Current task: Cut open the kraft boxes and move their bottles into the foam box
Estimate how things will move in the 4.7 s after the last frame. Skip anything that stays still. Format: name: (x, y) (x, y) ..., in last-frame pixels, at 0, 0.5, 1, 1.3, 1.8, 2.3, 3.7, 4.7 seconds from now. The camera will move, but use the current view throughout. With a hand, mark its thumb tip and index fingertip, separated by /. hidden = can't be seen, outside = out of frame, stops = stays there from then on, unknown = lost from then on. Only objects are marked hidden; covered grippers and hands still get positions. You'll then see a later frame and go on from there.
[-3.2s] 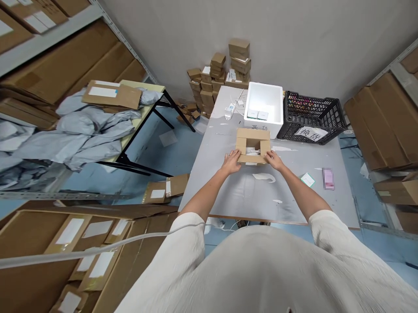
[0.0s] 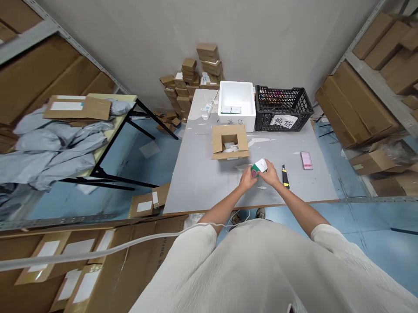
left hand: (257, 178)/(254, 168) (261, 177)/(255, 161) (261, 179)/(258, 165) (259, 179)/(258, 163) (261, 180)/(258, 161) (259, 180)/(262, 166) (259, 176)/(260, 171) (258, 180)/(259, 167)
right hand: (258, 172)/(264, 159) (262, 168)/(264, 161) (265, 173)/(266, 165) (264, 177)/(262, 165) (267, 164)/(267, 162) (263, 174)/(262, 167) (267, 172)/(264, 171) (261, 175)/(261, 169)

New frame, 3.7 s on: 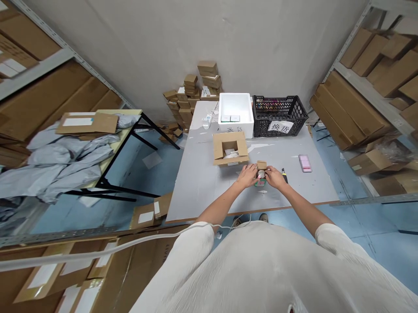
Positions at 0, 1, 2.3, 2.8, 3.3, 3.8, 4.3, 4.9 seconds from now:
pink bottle: (261, 175) (259, 175) (263, 162) (259, 157) stops
left hand: (259, 178)/(260, 174) (258, 183)/(259, 170) (262, 172)/(256, 158) (263, 163)/(259, 157) (263, 167)/(256, 156) (262, 166)/(255, 156) (261, 165)/(254, 155) (259, 162)/(255, 156)
right hand: (267, 175)/(264, 174) (261, 178)/(261, 172) (267, 150)/(275, 146) (263, 153)/(263, 149) (261, 158)/(261, 157) stops

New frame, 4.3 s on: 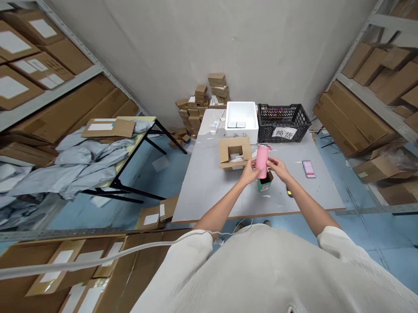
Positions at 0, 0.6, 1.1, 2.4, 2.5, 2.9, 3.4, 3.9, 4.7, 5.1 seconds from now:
pink bottle: (262, 162) (261, 162) (261, 161) (261, 166) (261, 166) (261, 163) (266, 165) (266, 167) (267, 174) (265, 176)
right hand: (265, 162)/(265, 160) (265, 163)/(267, 160) (265, 162)/(266, 158) (269, 160)/(266, 161) (269, 161)/(266, 162) (269, 160)/(265, 158) (265, 158)/(268, 148) (266, 163)/(267, 155) (267, 171)/(267, 164) (264, 179)/(265, 173)

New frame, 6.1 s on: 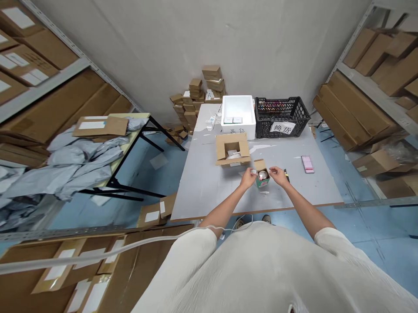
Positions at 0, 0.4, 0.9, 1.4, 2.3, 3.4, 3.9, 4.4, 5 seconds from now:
green and white product box: (262, 177) (263, 177) (263, 177) (263, 177) (264, 176) (265, 178) (268, 162) (254, 124) (242, 111)
left hand: (256, 175)/(254, 169) (258, 177)/(258, 171) (260, 181)/(259, 174) (260, 180)/(260, 175) (260, 181)/(260, 174) (262, 184)/(264, 176) (262, 171)/(264, 159) (244, 156)/(248, 150) (236, 150)/(240, 147)
right hand: (270, 172)/(270, 170) (268, 175)/(266, 169) (268, 177)/(266, 172) (267, 178)/(266, 175) (269, 178)/(266, 174) (268, 182)/(266, 178) (269, 168)/(272, 163) (258, 130)/(260, 123) (244, 114)/(247, 109)

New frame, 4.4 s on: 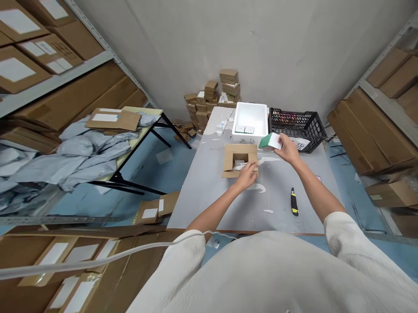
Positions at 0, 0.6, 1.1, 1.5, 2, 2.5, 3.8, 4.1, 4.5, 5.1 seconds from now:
open kraft box: (240, 161) (240, 162) (241, 165) (241, 163) (242, 163) (238, 167) (147, 191) (148, 222) stops
green and white product box: (270, 142) (257, 123) (255, 129) (259, 131) stops
left hand: (254, 173)/(259, 167) (246, 164)/(251, 161) (247, 164)/(251, 161) (243, 165)/(247, 162) (230, 173)/(227, 164) (226, 184)/(222, 172) (116, 239)/(98, 227) (115, 246)/(103, 235) (124, 264)/(113, 253) outside/(74, 307)
right hand: (273, 148)/(277, 141) (259, 127)/(263, 122) (256, 134)/(258, 131) (258, 145)/(257, 142) (254, 169)/(254, 165) (250, 178)/(251, 169) (145, 208)/(158, 190) (149, 208)/(159, 196) (156, 221)/(160, 215) (117, 268)/(118, 263)

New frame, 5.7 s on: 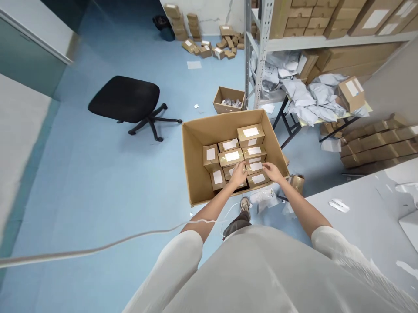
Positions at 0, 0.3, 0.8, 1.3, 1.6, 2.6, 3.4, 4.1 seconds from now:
sealed kraft box with white label: (251, 135) (251, 135) (251, 135) (250, 138) (250, 140) (253, 138) (357, 183) (413, 277)
left hand: (246, 172)/(248, 162) (243, 160)/(244, 153) (243, 149)/(244, 140) (240, 156)/(244, 147) (241, 159)/(244, 148) (246, 148)/(242, 133) (328, 181)/(342, 166) (372, 253)/(385, 245)
right hand: (263, 168)/(261, 165) (256, 159)/(254, 157) (254, 156)/(253, 155) (248, 149)/(249, 133) (249, 147)/(248, 131) (253, 150)/(254, 130) (338, 195)/(361, 175) (377, 271)/(402, 263)

